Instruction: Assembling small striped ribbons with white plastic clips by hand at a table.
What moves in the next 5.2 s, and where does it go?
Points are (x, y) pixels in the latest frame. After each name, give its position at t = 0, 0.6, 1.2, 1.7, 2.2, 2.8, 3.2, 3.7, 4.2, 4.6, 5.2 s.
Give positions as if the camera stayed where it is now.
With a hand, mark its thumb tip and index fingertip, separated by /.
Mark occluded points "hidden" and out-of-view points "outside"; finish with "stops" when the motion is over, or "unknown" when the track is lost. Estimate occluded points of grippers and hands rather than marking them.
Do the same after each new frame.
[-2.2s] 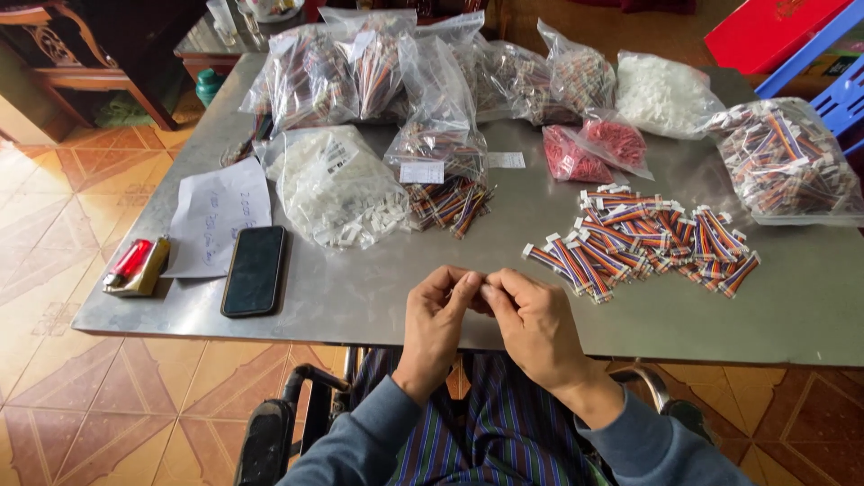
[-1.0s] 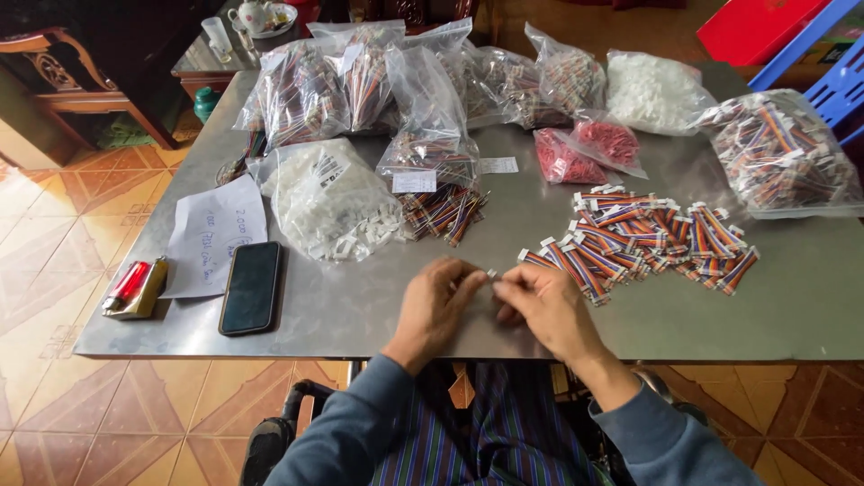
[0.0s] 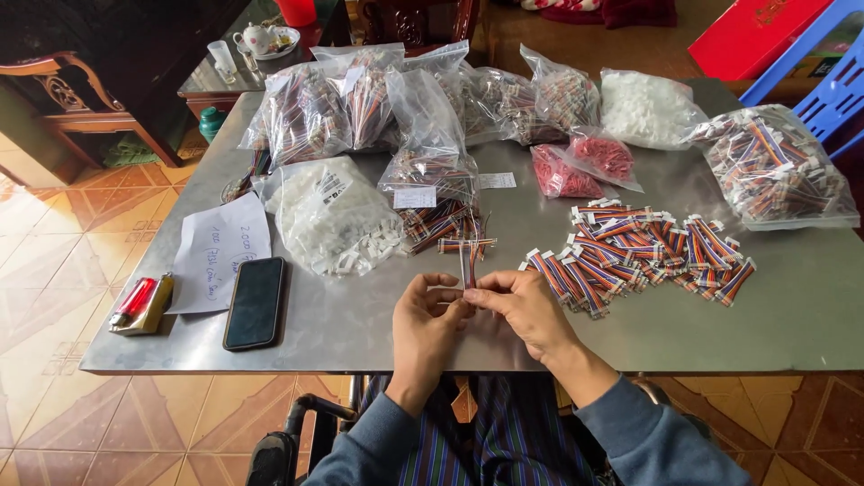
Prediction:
striped ribbon cable: (467, 270) (478, 303) (480, 326) (480, 344) (491, 354) (468, 313) (492, 309) (504, 301) (524, 295) (517, 302) (491, 308)
handful of white plastic clips: (369, 250) (369, 250) (369, 250) (369, 250) (369, 250) (369, 250) (374, 248) (381, 245) (400, 272) (389, 267) (380, 279)
left hand: (467, 303)/(458, 284) (472, 328)/(461, 302) (469, 343)/(462, 318) (474, 309)/(474, 314) (485, 321)/(478, 325) (457, 307)/(457, 307) (385, 238)/(372, 229) (389, 256)/(381, 250) (394, 250)/(400, 242) (423, 298)/(426, 294) (477, 310)/(477, 300)
right hand: (459, 293)/(463, 295) (472, 298)/(474, 294) (469, 310)/(477, 316) (457, 324)/(472, 337) (466, 331)/(484, 346) (459, 315)/(462, 326) (487, 312)/(493, 327) (496, 303)/(502, 311) (520, 297)/(523, 305) (513, 303)/(517, 311) (481, 310)/(487, 320)

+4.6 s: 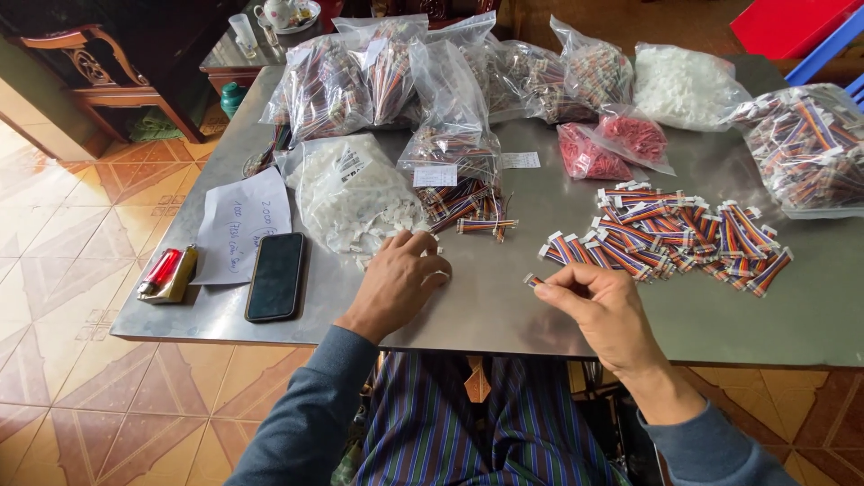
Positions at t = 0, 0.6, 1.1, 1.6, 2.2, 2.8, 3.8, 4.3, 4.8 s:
striped ribbon cable: (540, 286) (514, 291) (511, 283) (515, 281) (521, 282) (528, 283) (526, 279) (516, 284) (514, 286)
small white plastic clip: hidden (497, 287) (495, 273) (500, 273) (508, 277) (514, 281) (510, 279) (502, 281) (501, 283)
left hand: (442, 279)/(445, 275) (498, 292)/(498, 283) (488, 270)/(497, 263) (493, 269)/(503, 263) (499, 270)/(509, 263) (507, 282)/(514, 263) (503, 284)/(512, 266) (495, 285)/(502, 268) (495, 284)/(501, 268)
right hand: (535, 287)/(539, 295) (503, 292)/(509, 303) (511, 288)/(513, 295) (516, 283)/(515, 293) (520, 284)/(525, 300) (523, 288)/(531, 302) (522, 287)/(528, 293) (509, 295)/(522, 303) (513, 289)/(515, 299)

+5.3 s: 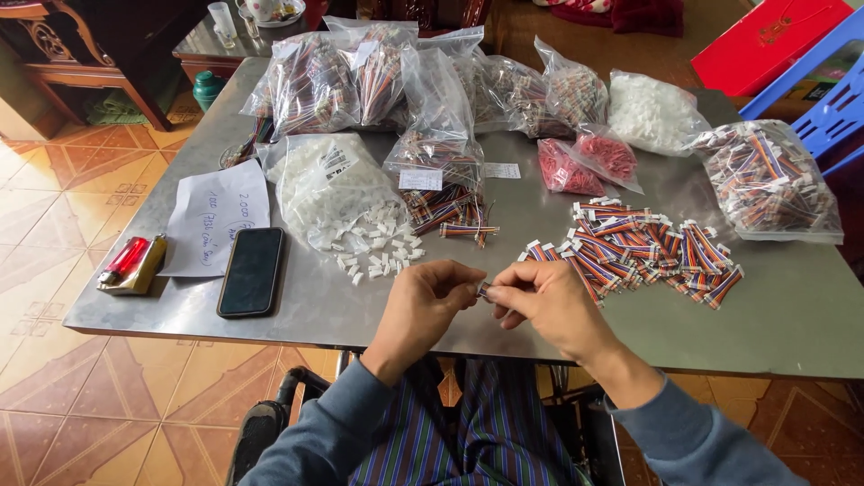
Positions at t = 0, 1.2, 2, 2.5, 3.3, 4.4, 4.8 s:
striped ribbon cable: (491, 292) (494, 320) (528, 279) hidden hidden hidden hidden
striped ribbon cable: (468, 229) (468, 229) (468, 229) (464, 231) (457, 235) (488, 302) (483, 324)
small white plastic clip: (482, 289) (475, 303) (512, 270) hidden hidden hidden hidden
left hand: (472, 288)/(481, 276) (471, 287)/(473, 307) (480, 264)/(481, 264) (451, 237)/(461, 231) (441, 256)/(434, 241) (488, 326)/(482, 338) (479, 300)/(471, 295)
right hand: (487, 293)/(487, 299) (483, 296)/(481, 312) (513, 280)/(511, 290) (495, 270)/(506, 237) (496, 230)/(495, 233) (481, 297)/(479, 295) (474, 306)/(477, 317)

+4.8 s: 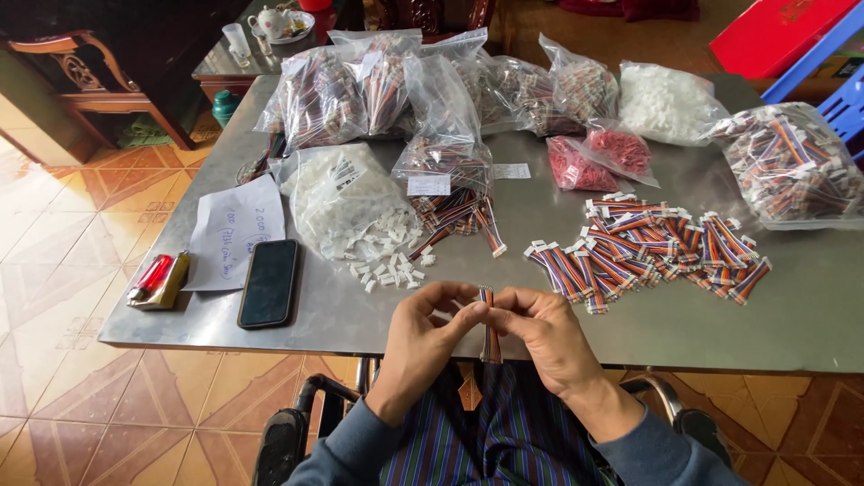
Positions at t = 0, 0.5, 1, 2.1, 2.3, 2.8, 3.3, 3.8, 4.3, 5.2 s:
striped ribbon cable: (490, 328) (492, 335) (500, 342) (500, 301) (500, 300) (500, 290) (501, 287) (498, 282) (498, 278) (530, 289)
small white plastic clip: hidden hidden hidden hidden hidden (482, 292) (475, 284) (483, 275) (483, 273) (498, 273)
left hand: (485, 304)/(478, 299) (487, 304)/(477, 308) (494, 303)/(489, 304) (415, 290)/(414, 284) (423, 286)/(423, 281) (489, 298)/(484, 289) (479, 287)/(476, 269) (473, 271)/(483, 257) (476, 268)/(488, 255) (489, 277)/(500, 260)
right hand: (481, 310)/(485, 321) (479, 318)/(479, 326) (482, 317)/(492, 329) (493, 304)/(497, 311) (494, 305)/(500, 314) (494, 294)/(496, 299) (498, 292)/(502, 301) (499, 287)/(499, 294) (500, 284)/(500, 292) (505, 281)/(512, 293)

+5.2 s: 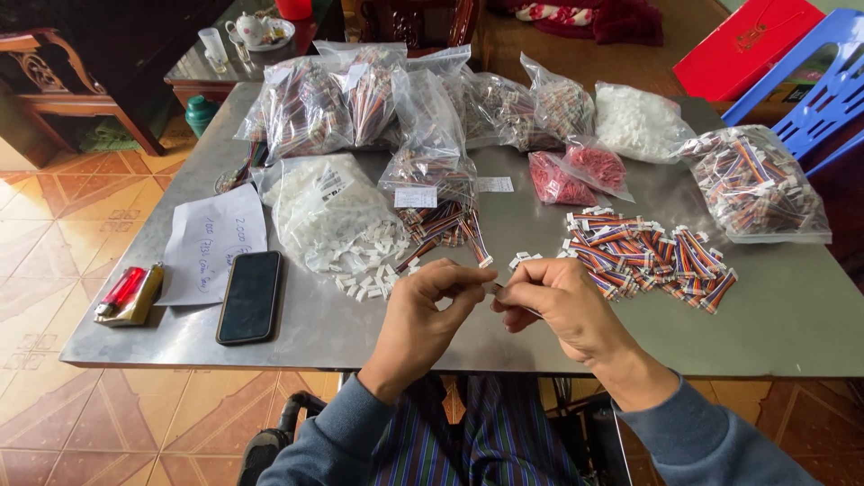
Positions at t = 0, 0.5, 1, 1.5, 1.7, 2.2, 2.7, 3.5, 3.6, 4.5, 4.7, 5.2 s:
striped ribbon cable: (520, 302) (501, 283) (504, 278) (500, 277) (501, 279) (502, 278) (499, 283) (490, 295) (490, 294) (478, 304) (477, 303) (492, 316)
small white plastic clip: (489, 286) (485, 278) (487, 275) (485, 274) (489, 277) (489, 277) (485, 280) (476, 291) (476, 291) hidden hidden (470, 299)
left hand: (480, 291)/(491, 274) (478, 282)/(487, 266) (481, 277)/(489, 259) (480, 276)/(486, 262) (483, 279)/(489, 265) (481, 280)/(488, 263) (477, 283)/(480, 266) (470, 291)/(476, 276) (470, 291)/(475, 277) (472, 293)/(468, 314) (464, 287)/(470, 308) (461, 286)/(465, 307)
right hand: (495, 295)/(501, 306) (503, 281)/(508, 303) (498, 282)/(501, 290) (500, 279)/(494, 285) (503, 277)/(499, 287) (502, 282)/(501, 289) (494, 286)/(494, 297) (486, 293)/(482, 309) (485, 294)/(484, 309) (479, 307)/(480, 321) (473, 302)/(473, 311) (479, 296)/(477, 308)

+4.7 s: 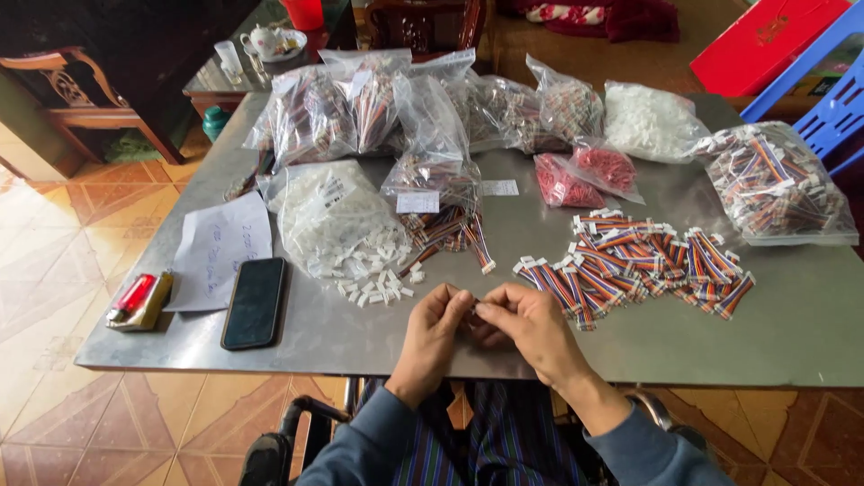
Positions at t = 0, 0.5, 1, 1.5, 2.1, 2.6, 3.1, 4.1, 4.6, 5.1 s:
striped ribbon cable: (479, 308) (495, 321) (492, 310) (484, 308) (561, 274) hidden hidden hidden hidden hidden
striped ribbon cable: (479, 244) (479, 244) (479, 244) (479, 244) (465, 233) (490, 281) (498, 304) (495, 316) (489, 348) (496, 365)
small white plastic clip: hidden (472, 304) (471, 301) (506, 281) (543, 259) hidden hidden hidden hidden hidden
left hand: (466, 291)/(473, 312) (463, 291)/(468, 312) (466, 287)/(470, 311) (474, 291)/(474, 314) (456, 263)/(464, 254) (489, 315)/(473, 299) (487, 331)/(471, 316) (485, 343)/(474, 320) (491, 317)/(480, 316) (492, 324)/(483, 332)
right hand: (474, 307)/(474, 316) (480, 301)/(478, 313) (473, 309)/(476, 316) (481, 304)/(478, 319) (546, 273)/(555, 265) (478, 302)/(483, 306) (491, 298)/(501, 308) (488, 305)/(492, 303) (467, 331)/(473, 337) (469, 339)/(477, 349)

